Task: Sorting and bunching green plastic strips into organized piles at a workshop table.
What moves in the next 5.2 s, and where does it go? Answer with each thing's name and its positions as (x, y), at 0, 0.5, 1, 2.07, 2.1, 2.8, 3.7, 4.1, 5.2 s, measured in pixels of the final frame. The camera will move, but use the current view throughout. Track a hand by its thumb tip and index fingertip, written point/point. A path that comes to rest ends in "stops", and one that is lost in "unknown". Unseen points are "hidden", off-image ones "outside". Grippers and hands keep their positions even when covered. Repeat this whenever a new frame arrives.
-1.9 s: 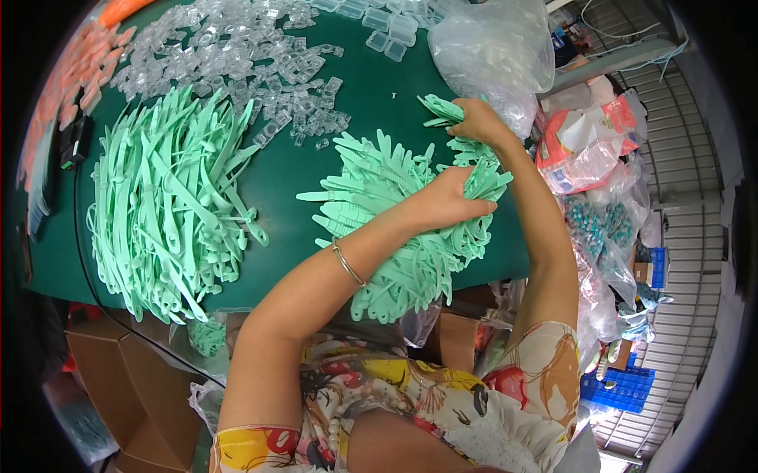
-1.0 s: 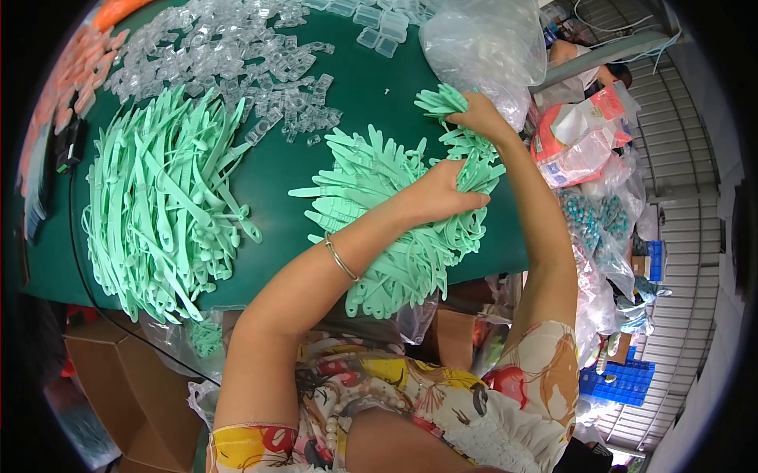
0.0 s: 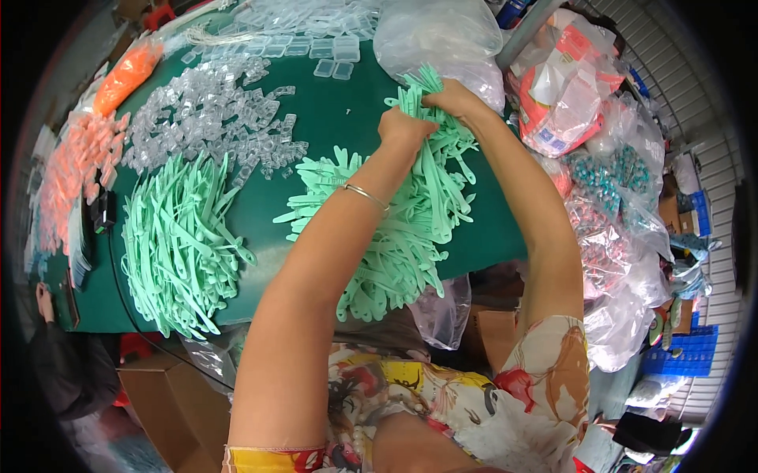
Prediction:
left hand: (432, 128)/(420, 117) (418, 123)/(412, 113) (414, 125)/(408, 118) (432, 129)/(429, 122) (433, 126)/(430, 119) (416, 142)/(414, 127) (437, 129)/(436, 119) (404, 138)/(397, 129) (396, 134)/(386, 121)
right hand: (422, 101)/(420, 96) (426, 105)/(420, 96) (432, 124)/(431, 113) (440, 127)/(434, 115) (440, 131)/(432, 118) (452, 109)/(451, 102) (444, 144)/(435, 124) (441, 125)/(437, 113) (443, 118)/(442, 110)

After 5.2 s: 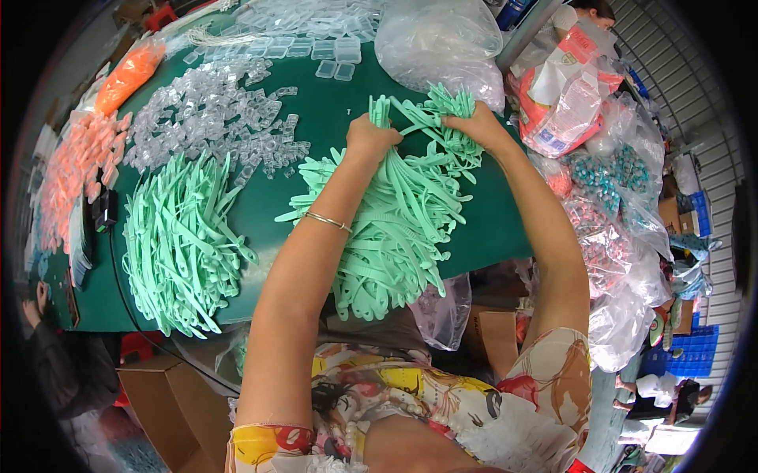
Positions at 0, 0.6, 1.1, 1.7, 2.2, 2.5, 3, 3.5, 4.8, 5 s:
bunch of green plastic strips: (429, 148) (425, 151) (425, 148) (419, 146) (433, 137) (438, 136) (435, 127) (456, 122) (449, 124) (455, 121)
left hand: (397, 136)/(387, 123) (401, 139)/(395, 131) (400, 133)/(390, 123) (412, 117)/(407, 108) (399, 110)/(397, 102) (395, 108)/(395, 102) (449, 100)/(445, 80) (461, 70)/(451, 66) (477, 110)/(472, 85) (478, 91)/(469, 74)
right hand: (444, 120)/(443, 112) (428, 128)/(425, 114) (437, 125)/(432, 116) (423, 132)/(420, 118) (440, 114)/(441, 110) (448, 110)/(448, 104) (444, 114)/(442, 99) (452, 97)/(452, 79) (440, 71)/(438, 83) (436, 71)/(454, 90)

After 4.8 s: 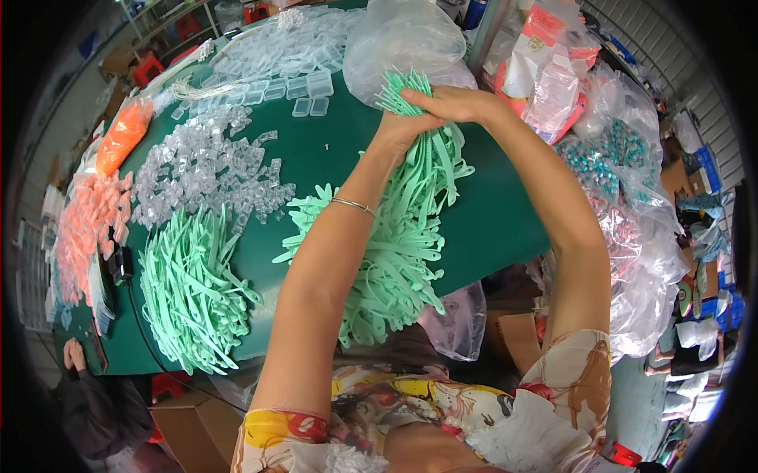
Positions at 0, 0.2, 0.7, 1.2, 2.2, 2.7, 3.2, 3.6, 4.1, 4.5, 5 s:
bunch of green plastic strips: (424, 140) (429, 135) (414, 82) (365, 79) (282, 86) (326, 121) (335, 145) (284, 163) (194, 227) (202, 241) (248, 228)
smaller pile of green plastic strips: (374, 260) (374, 260) (374, 260) (374, 260) (374, 260) (374, 260) (374, 260) (374, 260) (374, 260) (381, 232) (442, 169)
single green plastic strip: hidden hidden hidden (422, 122) (418, 123) (418, 124) (368, 139) hidden hidden hidden hidden
left hand: (447, 121)/(439, 95) (444, 100)/(434, 84) (422, 28)/(411, 18) (344, 16)/(345, 15) (243, 24)/(261, 14) (324, 71)/(318, 45) (334, 106)/(335, 81) (270, 115)/(280, 92) (162, 189)/(165, 167) (164, 207)/(163, 183) (219, 192)/(221, 164)
right hand: (402, 89)/(408, 99) (397, 91)/(425, 103) (457, 104)/(442, 81) (431, 135)/(418, 138) (462, 135)/(451, 116) (442, 112)/(418, 105) (345, 103)/(355, 103) (273, 106)/(294, 109) (300, 274)/(297, 226) (382, 257)/(362, 246) (465, 187)/(445, 173)

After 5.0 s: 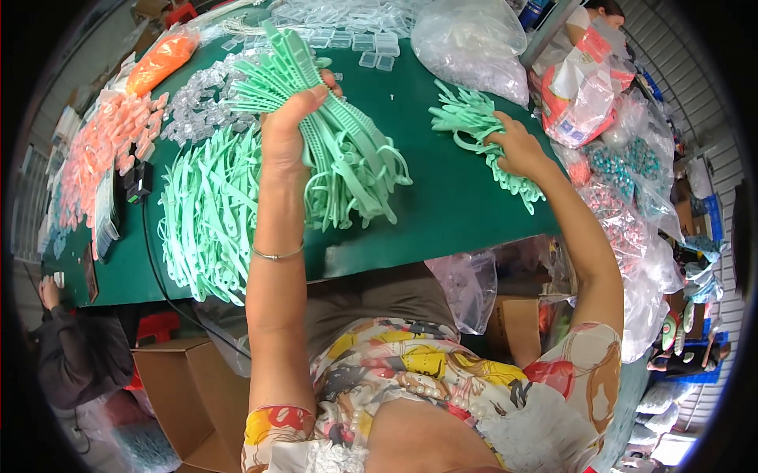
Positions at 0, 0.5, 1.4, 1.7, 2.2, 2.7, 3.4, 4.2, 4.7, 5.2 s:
bunch of green plastic strips: (332, 136) (375, 139) (413, 146) (426, 153) (421, 154) (449, 148) (424, 162) stops
smaller pile of green plastic strips: (490, 142) (496, 133) (512, 141) stops
left hand: (317, 92)/(319, 71) (373, 98)/(374, 78) (434, 134)/(431, 106) (449, 150)/(430, 83) (428, 127)/(404, 80) (433, 157)/(428, 135) (341, 150)/(336, 144) (368, 133)/(365, 129) (363, 134)/(361, 122) (360, 125)/(364, 127)
right hand: (507, 162)/(492, 146) (482, 165)/(470, 140) (406, 173)/(383, 93) (412, 183)/(397, 126) (415, 155)/(400, 120) (440, 122)/(430, 112) (408, 143)/(398, 132) stops

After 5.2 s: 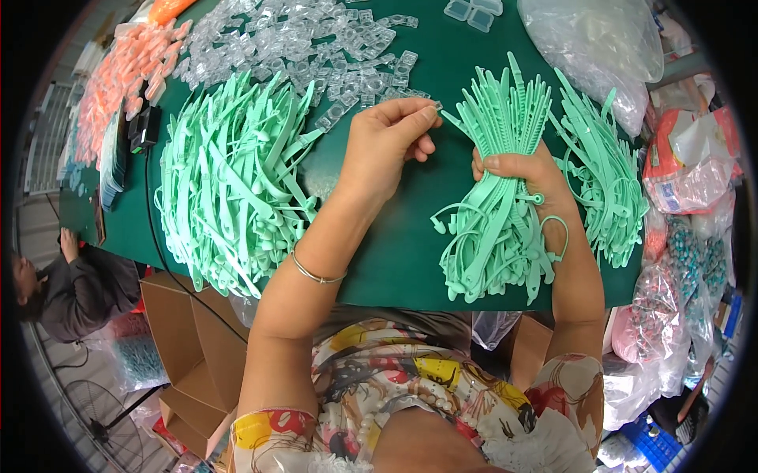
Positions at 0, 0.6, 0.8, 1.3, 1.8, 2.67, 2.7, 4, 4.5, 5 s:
small clear plastic buckle: (437, 106) (438, 112) (439, 114) (445, 115) (446, 131) hidden hidden hidden hidden hidden
left hand: (429, 107)/(434, 108) (427, 107)/(432, 116) (427, 105)/(431, 118) (439, 114)/(432, 131) (444, 121)/(438, 139) (459, 145)/(451, 147) (459, 145)/(452, 146) (472, 141)/(462, 156) (455, 121)/(453, 136) (456, 98)/(455, 100)
right hand: (492, 161)/(478, 131) (485, 169)/(476, 138) (485, 170)/(479, 139) (481, 173)/(476, 138) (484, 169)/(477, 136) (477, 165)/(472, 128) (476, 164)/(471, 127) (474, 163)/(475, 136) (474, 159)/(476, 132) (488, 146)/(488, 120)

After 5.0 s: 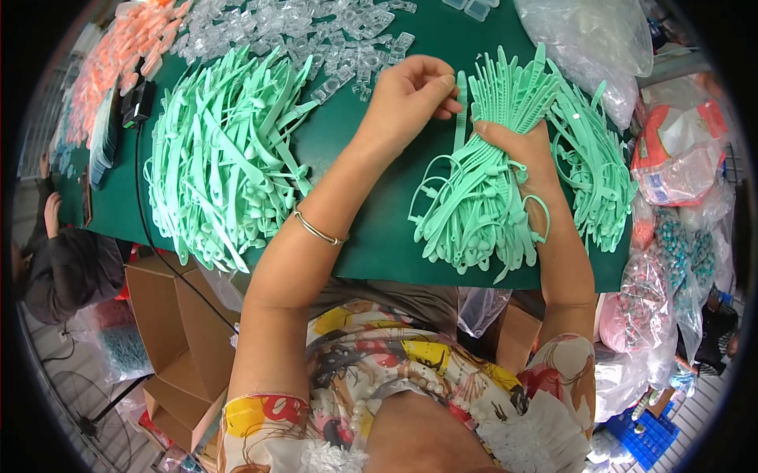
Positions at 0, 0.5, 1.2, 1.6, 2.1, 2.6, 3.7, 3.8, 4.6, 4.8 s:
small clear plastic buckle: hidden hidden (453, 105) (465, 108) (465, 115) hidden (444, 104) (445, 102) (469, 117) (471, 122)
left hand: (452, 76)/(452, 79) (408, 94)/(413, 80) (449, 111)/(448, 99) (456, 108)/(459, 103) (462, 118)/(460, 114) (446, 113)/(434, 114) (443, 95)/(436, 108) (441, 91)/(434, 104) (474, 127)/(463, 115) (474, 128)/(464, 117)

